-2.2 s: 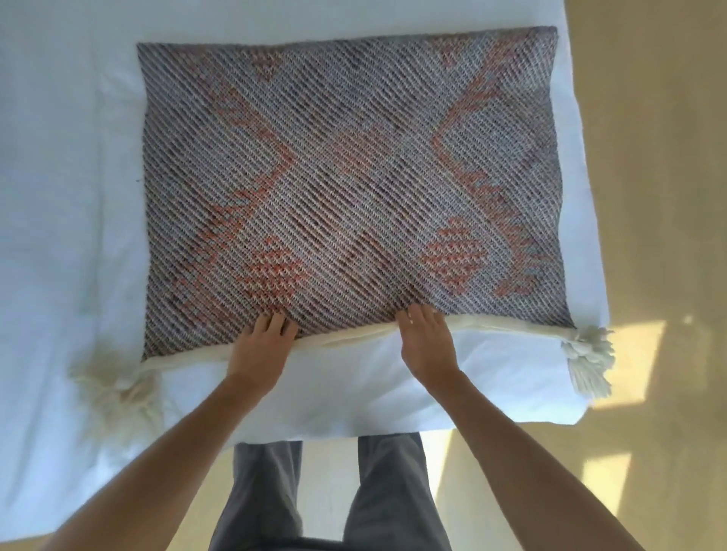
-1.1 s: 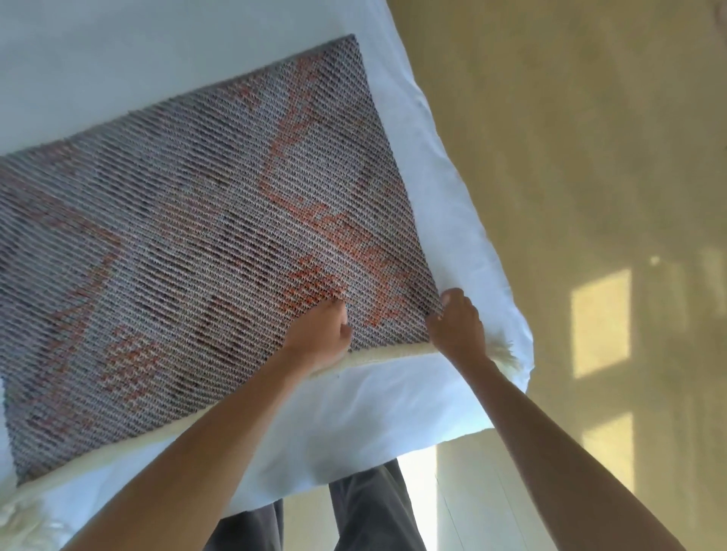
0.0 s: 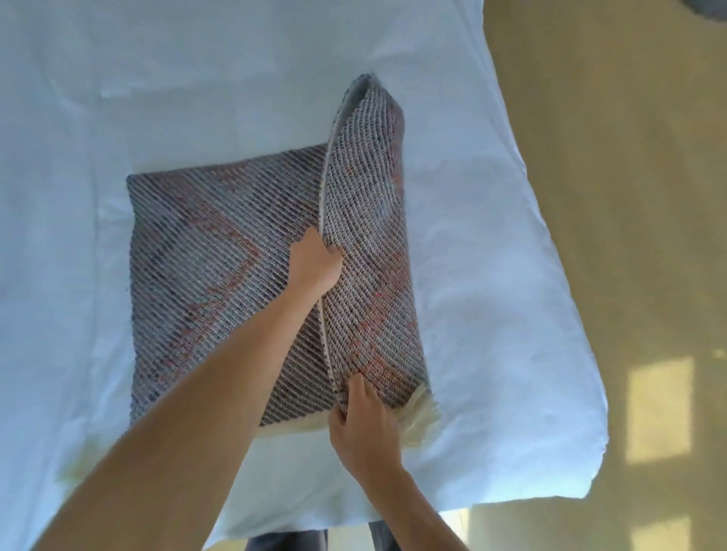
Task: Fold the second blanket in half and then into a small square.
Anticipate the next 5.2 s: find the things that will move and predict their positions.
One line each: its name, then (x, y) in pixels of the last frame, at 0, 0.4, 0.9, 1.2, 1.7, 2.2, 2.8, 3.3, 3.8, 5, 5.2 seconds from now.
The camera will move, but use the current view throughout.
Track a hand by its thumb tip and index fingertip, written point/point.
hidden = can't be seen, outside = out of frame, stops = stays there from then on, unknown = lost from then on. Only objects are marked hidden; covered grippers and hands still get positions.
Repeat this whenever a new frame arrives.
grey and orange woven blanket with tassels: (284, 278) (237, 292) (204, 297) (200, 296) (209, 296) (218, 297) (207, 292) (212, 291) (208, 289) (218, 259) (232, 267)
left hand: (327, 247)/(321, 239) (211, 277)/(212, 277) (128, 292)/(132, 295) (134, 292)/(137, 294) (151, 396)/(139, 404) (123, 483)/(137, 461) (138, 342)/(125, 341) (135, 347)/(133, 349) (137, 231)/(139, 232) (192, 193)/(184, 173) (201, 198)/(190, 177)
right hand: (339, 399)/(341, 389) (222, 426)/(225, 418) (130, 438)/(133, 429) (120, 434)/(120, 426) (171, 434)/(171, 415) (190, 437)/(190, 424) (171, 334)/(168, 322) (147, 288)/(135, 284) (169, 179)/(152, 150) (243, 173)/(251, 160) (268, 195)/(285, 171)

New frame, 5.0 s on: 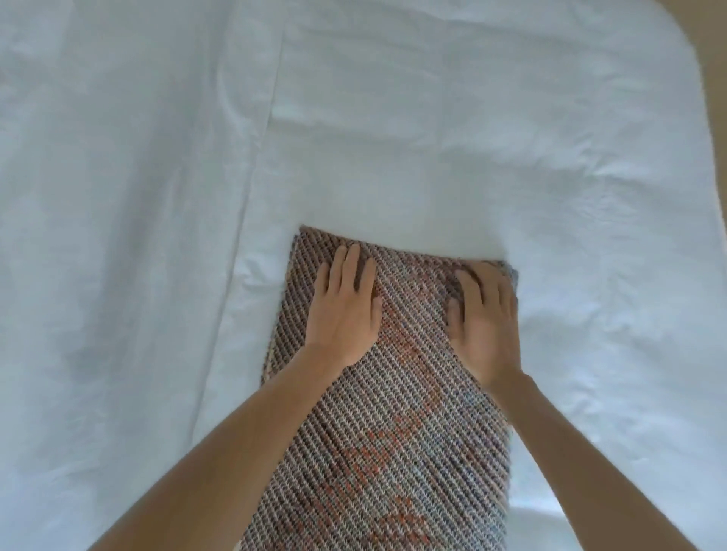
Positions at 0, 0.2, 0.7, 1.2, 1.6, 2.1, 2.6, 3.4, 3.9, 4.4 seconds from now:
grey and orange woven blanket with tassels: (392, 398) (394, 400) (390, 400) (388, 420) (393, 480) outside outside (369, 538) stops
left hand: (377, 294)/(366, 257) (380, 298)/(365, 259) (356, 274)/(338, 237) (333, 272)/(345, 240) (318, 304)/(331, 272) outside/(286, 535) outside (375, 505)/(352, 447) (311, 501)/(280, 445) outside/(330, 516)
right hand: (456, 294)/(462, 274) (457, 314)/(478, 285) (454, 304)/(484, 272) (480, 290)/(477, 267) (510, 331)/(513, 313) outside outside (380, 503)/(403, 451) (441, 502)/(478, 454) outside/(394, 514)

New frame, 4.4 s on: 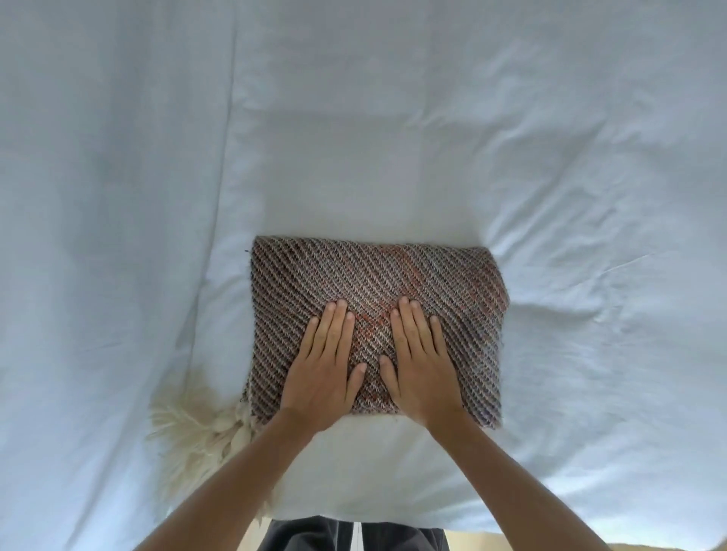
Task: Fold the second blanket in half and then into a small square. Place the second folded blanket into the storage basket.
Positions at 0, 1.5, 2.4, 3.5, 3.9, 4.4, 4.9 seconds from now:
grey and orange woven blanket with tassels: (377, 329) (365, 398) outside outside outside hidden hidden
left hand: (362, 357)/(343, 313) (247, 380)/(241, 363) outside outside outside unknown
right hand: (385, 352)/(401, 310) (480, 390)/(487, 372) outside outside outside unknown

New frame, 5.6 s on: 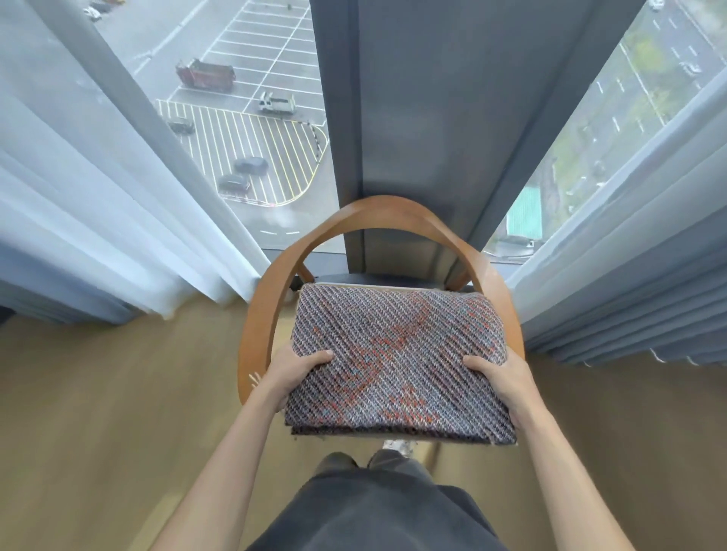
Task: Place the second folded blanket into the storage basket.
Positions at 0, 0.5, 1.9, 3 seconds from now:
grey and orange woven blanket with tassels: (400, 362) (445, 289) (373, 338) (373, 335)
left hand: (335, 351)/(322, 341) (381, 278)/(373, 269) (345, 342)/(339, 319) (345, 328)/(335, 305)
right hand: (462, 358)/(470, 346) (502, 297)/(516, 290) (397, 338)/(409, 318) (395, 332)/(409, 311)

